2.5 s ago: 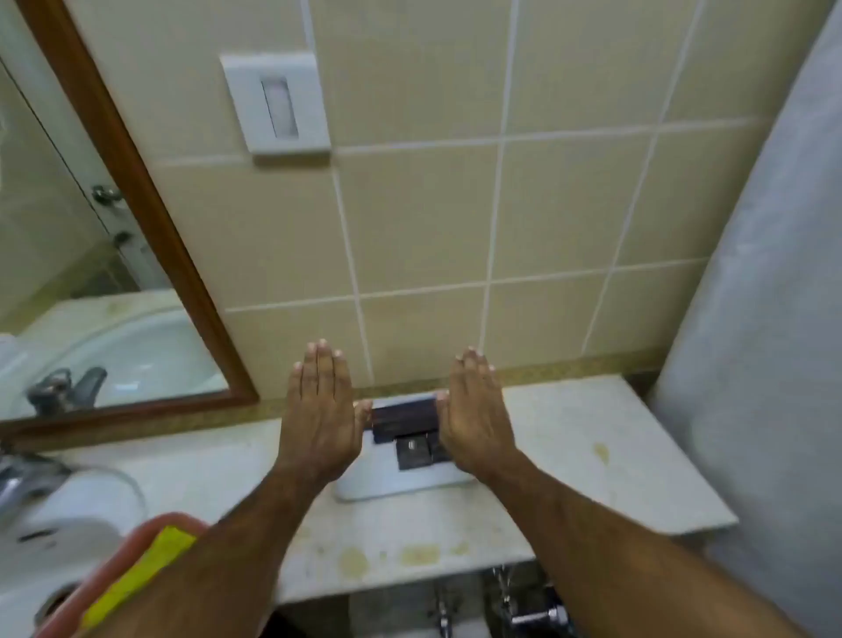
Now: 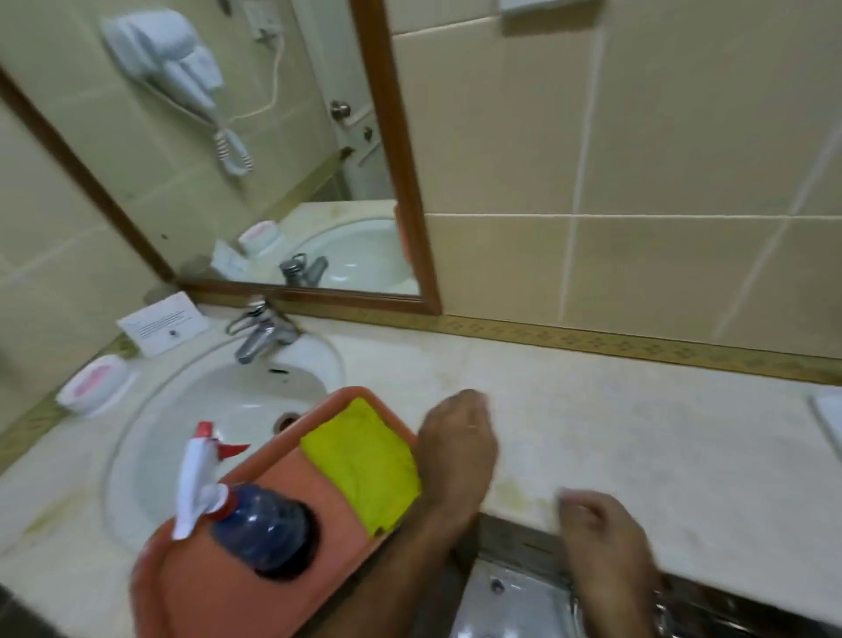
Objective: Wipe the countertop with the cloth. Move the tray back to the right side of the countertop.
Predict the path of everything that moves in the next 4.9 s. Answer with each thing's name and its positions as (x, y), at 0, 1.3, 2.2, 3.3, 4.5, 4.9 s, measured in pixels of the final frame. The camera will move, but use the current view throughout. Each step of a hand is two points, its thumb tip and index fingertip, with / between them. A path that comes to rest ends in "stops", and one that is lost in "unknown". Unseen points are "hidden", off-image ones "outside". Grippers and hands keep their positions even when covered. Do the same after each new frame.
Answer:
white tray with toiletries: (831, 418) (831, 418) (831, 418) (831, 418) outside outside
yellow cleaning cloth: (364, 463) (420, 429) (621, 418) (557, 486) (451, 417) (451, 417)
left hand: (480, 402)/(483, 415) (402, 379)/(393, 363) (489, 387)/(470, 356) (422, 403)/(394, 373) (823, 395)/(785, 404) (806, 400)/(816, 404)
right hand: (561, 491)/(560, 504) (448, 421)/(455, 392) (580, 393)/(590, 365) (518, 452)/(557, 423) outside outside

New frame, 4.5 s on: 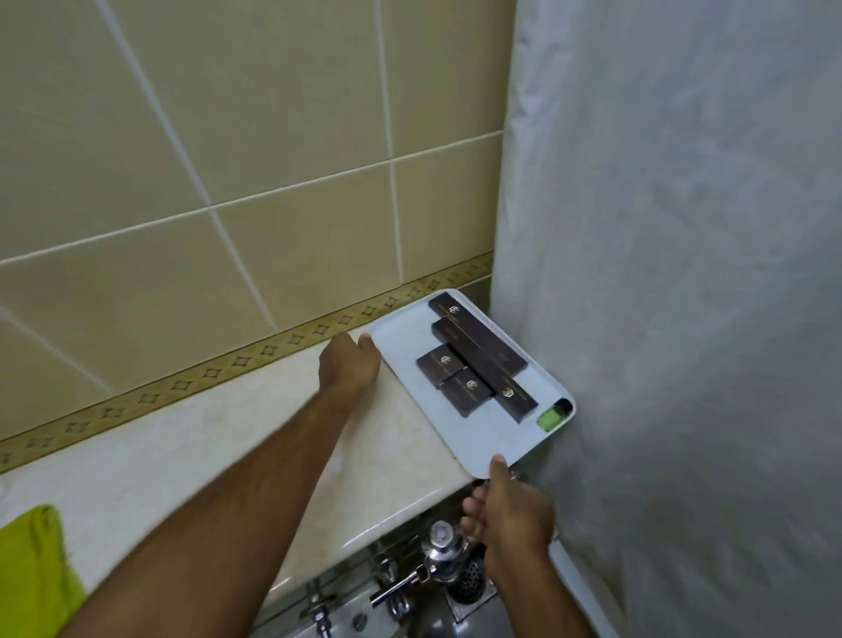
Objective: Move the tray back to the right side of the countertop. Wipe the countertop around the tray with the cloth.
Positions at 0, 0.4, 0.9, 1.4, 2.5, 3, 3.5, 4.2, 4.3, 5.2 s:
white tray with toiletries: (471, 381) (473, 376) (297, 414) (223, 437) (218, 445) stops
yellow cleaning cloth: (33, 579) (33, 579) (33, 579) (33, 579) (188, 436) (420, 414) (425, 410) (503, 377) (517, 399) (125, 628)
left hand: (363, 334)/(355, 352) (363, 341)/(367, 342) (177, 496)/(182, 516) (113, 553)/(124, 572) (22, 382)/(90, 349) (367, 368)/(365, 364) (348, 398)/(325, 369) (350, 397)/(326, 369) (353, 396)/(328, 366) outside
right hand: (493, 461)/(476, 494) (503, 459)/(500, 483) (426, 423)/(438, 449) (347, 412)/(368, 418) (163, 566)/(186, 512) (426, 439)/(447, 408) (366, 401)/(362, 371) (461, 366)/(462, 336) (468, 388)/(473, 355) outside

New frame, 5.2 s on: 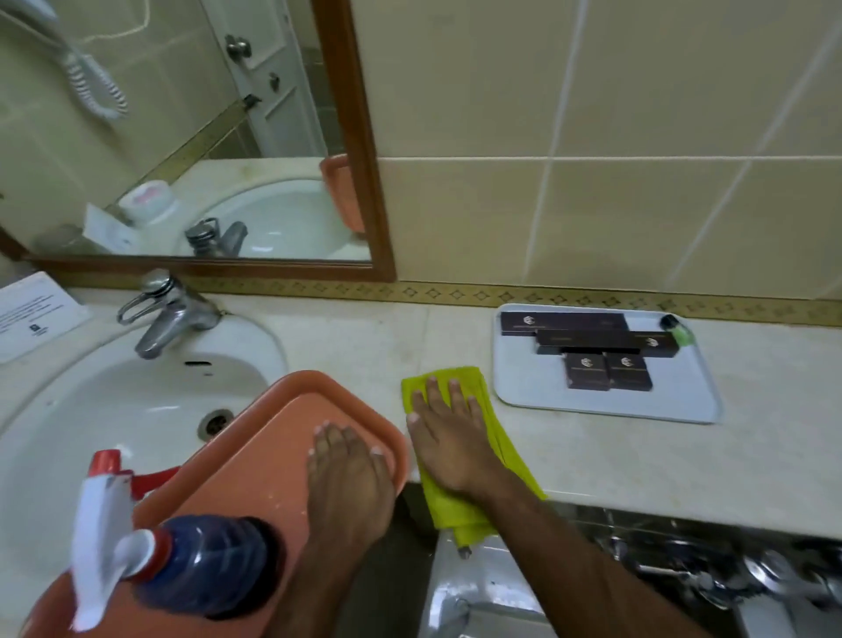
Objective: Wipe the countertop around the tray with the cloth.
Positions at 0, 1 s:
yellow cleaning cloth: (463, 450) (400, 352)
left hand: (372, 452)/(345, 427) (319, 318)/(325, 317)
right hand: (413, 415)/(416, 390) (445, 372)/(451, 381)

